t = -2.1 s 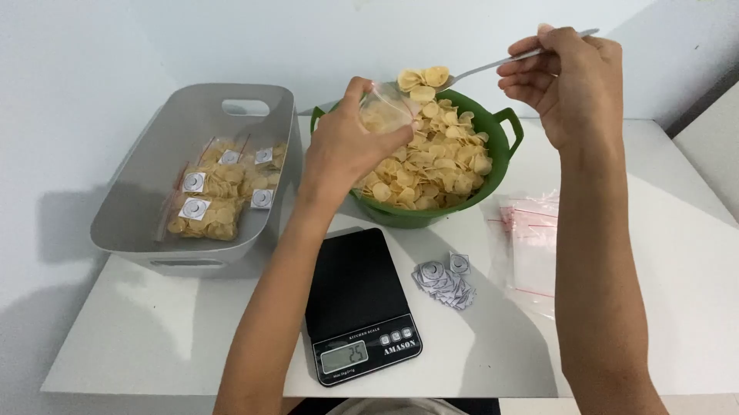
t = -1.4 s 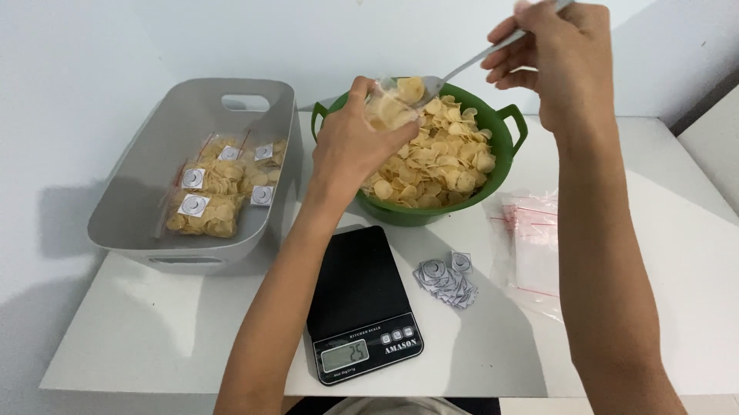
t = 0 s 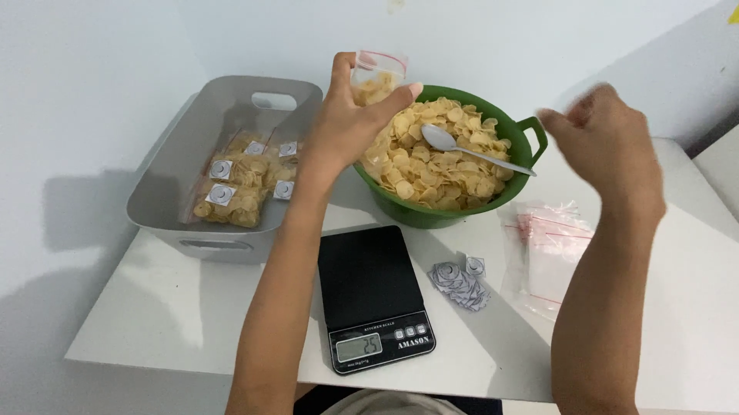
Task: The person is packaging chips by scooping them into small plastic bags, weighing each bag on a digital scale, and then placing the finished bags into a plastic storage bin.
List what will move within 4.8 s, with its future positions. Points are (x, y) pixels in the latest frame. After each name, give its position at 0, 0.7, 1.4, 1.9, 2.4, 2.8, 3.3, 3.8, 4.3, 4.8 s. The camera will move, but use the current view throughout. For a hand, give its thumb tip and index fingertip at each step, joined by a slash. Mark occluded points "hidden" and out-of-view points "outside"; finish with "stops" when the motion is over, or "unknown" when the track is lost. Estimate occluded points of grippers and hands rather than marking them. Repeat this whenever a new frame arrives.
clear zip bag of chips: (376, 110) (355, 218) (366, 276) stops
left hand: (414, 89)/(373, 72) (340, 239)/(324, 200) (359, 274)/(343, 250) (351, 271)/(334, 249) (327, 255)/(310, 240) (316, 248)/(318, 237) (326, 247)/(327, 239) (332, 245)/(334, 238) (349, 244)/(351, 228) (364, 216)/(349, 238)
right hand: (543, 111)/(573, 130) (368, 226)/(373, 195) (378, 270)/(380, 254) (379, 269)/(382, 253) (420, 236)/(419, 223) (514, 144)/(512, 155) (521, 148)/(522, 160) (520, 150)/(520, 161) (511, 153)/(514, 165) (505, 141)/(503, 150)

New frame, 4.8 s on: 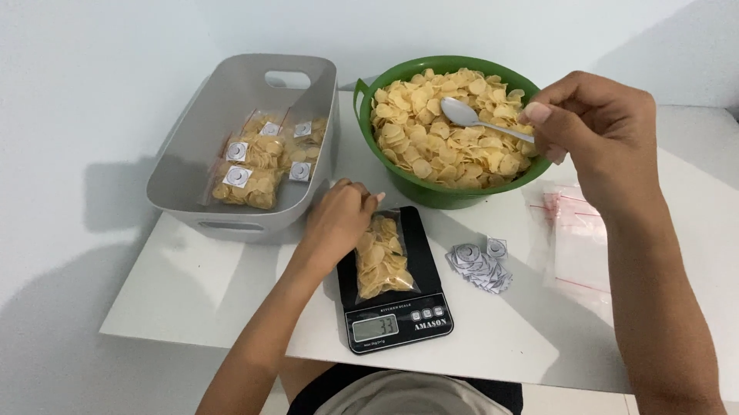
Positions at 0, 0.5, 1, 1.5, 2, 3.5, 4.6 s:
metal spoon: (497, 128) (491, 125) (491, 125) (491, 125) (501, 128) (523, 84) (573, 118)
clear zip bag of chips: (382, 254) (399, 256) (448, 165) (478, 92) (385, 86) (371, 83) (391, 96)
left hand: (380, 194)/(365, 217) (408, 217)/(408, 226) (483, 69)/(459, 98) (516, 150)/(461, 23) (400, 124)/(390, 81) (387, 110)/(365, 58) (408, 123)/(389, 79)
right hand: (532, 109)/(530, 119) (503, 142)/(490, 136) (486, 146)/(490, 144) (502, 72)/(512, 75) (555, 131)/(572, 124) (592, 16)/(568, 46) (617, 104)/(603, 105)

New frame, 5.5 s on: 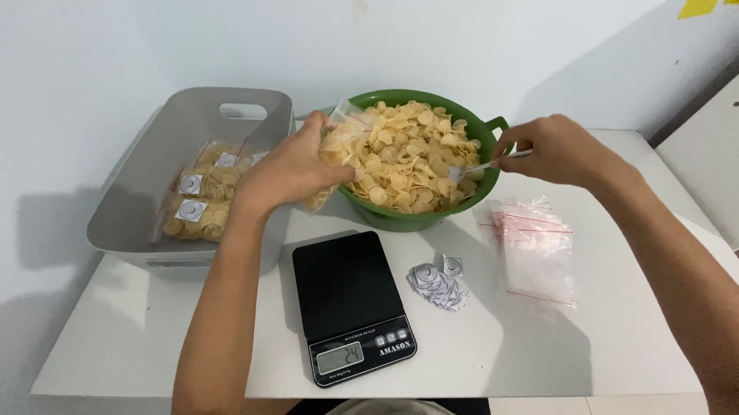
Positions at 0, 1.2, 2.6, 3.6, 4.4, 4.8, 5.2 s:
metal spoon: (487, 165) (477, 121) (483, 57) (470, 171) stops
clear zip bag of chips: (341, 148) (378, 135) (356, 116) (334, 168) (333, 262) (345, 283) (346, 281)
left hand: (356, 176)/(337, 139) (387, 170)/(367, 124) (382, 137)/(341, 95) (360, 199)/(316, 148) (334, 275)/(318, 246) (337, 283)/(319, 267) (336, 275)/(315, 259)
right hand: (500, 165)/(497, 162) (499, 125)/(495, 115) (512, 71)/(515, 60) (496, 161)/(528, 155) (360, 295)/(358, 256) (368, 303)/(363, 271) (370, 304)/(368, 271)

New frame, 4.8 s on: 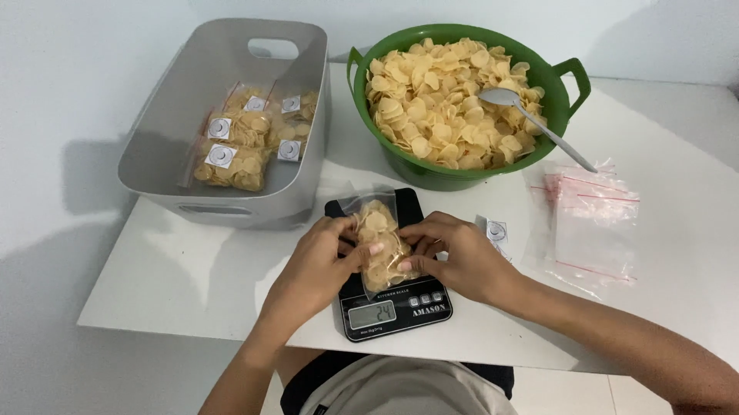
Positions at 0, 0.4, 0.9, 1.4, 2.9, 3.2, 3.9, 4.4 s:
clear zip bag of chips: (380, 242) (382, 239) (380, 239) (380, 239) (381, 238) (384, 238) (399, 118) (374, 117)
left hand: (373, 241)/(353, 223) (371, 233)/(348, 214) (327, 214)/(325, 201) (328, 210)/(327, 201) (377, 174)/(373, 189) (382, 179)/(381, 196) (415, 135)/(320, 45) (416, 141)/(348, 87)
right hand: (403, 264)/(399, 230) (405, 265)/(404, 230) (451, 214)/(447, 199) (457, 219)/(450, 207) (468, 229)/(454, 214) (471, 200)/(453, 173) (412, 93)/(414, 97) (482, 104)/(489, 76)

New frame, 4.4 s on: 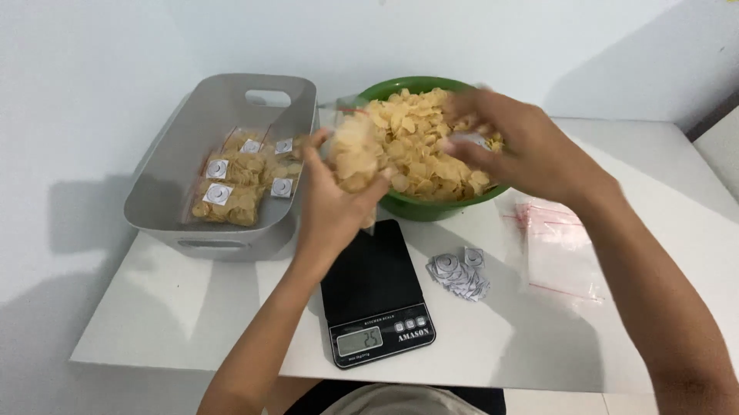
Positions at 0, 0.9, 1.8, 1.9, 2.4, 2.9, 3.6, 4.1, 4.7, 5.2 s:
metal spoon: (479, 145) (541, 105) (501, 163) (495, 166) (484, 163) (475, 162) (486, 152) (533, 65) (522, 72) (515, 79)
clear zip bag of chips: (356, 159) (334, 164) (330, 165) (332, 164) (334, 154) (343, 154) (370, 123) (413, 119) (422, 121) (411, 114)
left hand: (392, 178)/(333, 134) (367, 167)/(345, 141) (369, 164)/(325, 120) (366, 162)/(324, 118) (374, 162)/(331, 121) (383, 166)/(329, 123) (403, 138)/(366, 101) (437, 141)/(398, 97) (449, 139)/(407, 100) (441, 129)/(393, 89)
right hand: (444, 147)/(450, 124) (589, 75)/(573, 87) (538, 140)/(521, 155) (529, 149)/(513, 160) (527, 154)/(510, 158) (502, 137)/(490, 149) (536, 132)/(520, 145) (596, 37)/(571, 58) (588, 39)/(566, 67) (569, 93)/(545, 113)

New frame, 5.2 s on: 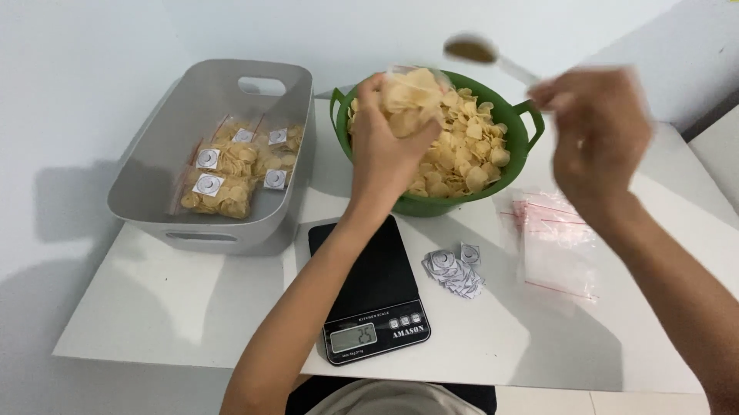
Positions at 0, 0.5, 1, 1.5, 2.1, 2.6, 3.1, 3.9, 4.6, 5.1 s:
metal spoon: (520, 73) (473, 159) stops
clear zip bag of chips: (410, 106) (343, 124) (362, 169) (356, 220) (363, 262) stops
left hand: (441, 123)/(392, 80) (398, 144)/(316, 93) (418, 203)/(316, 141) (346, 251)/(318, 196) (354, 265)/(337, 234) (353, 260)/(338, 237) (336, 256)/(324, 240) (291, 253)/(291, 243) (302, 246)/(303, 241) (317, 227)/(315, 233)
right hand: (573, 89)/(549, 109) (481, 200)/(474, 182) (375, 225)/(387, 174) (377, 246)/(378, 196) (379, 276)/(375, 240) (378, 274)/(376, 243) (383, 269)/(384, 239) (436, 238)/(431, 233) (429, 234)/(418, 231) (397, 228)/(386, 220)

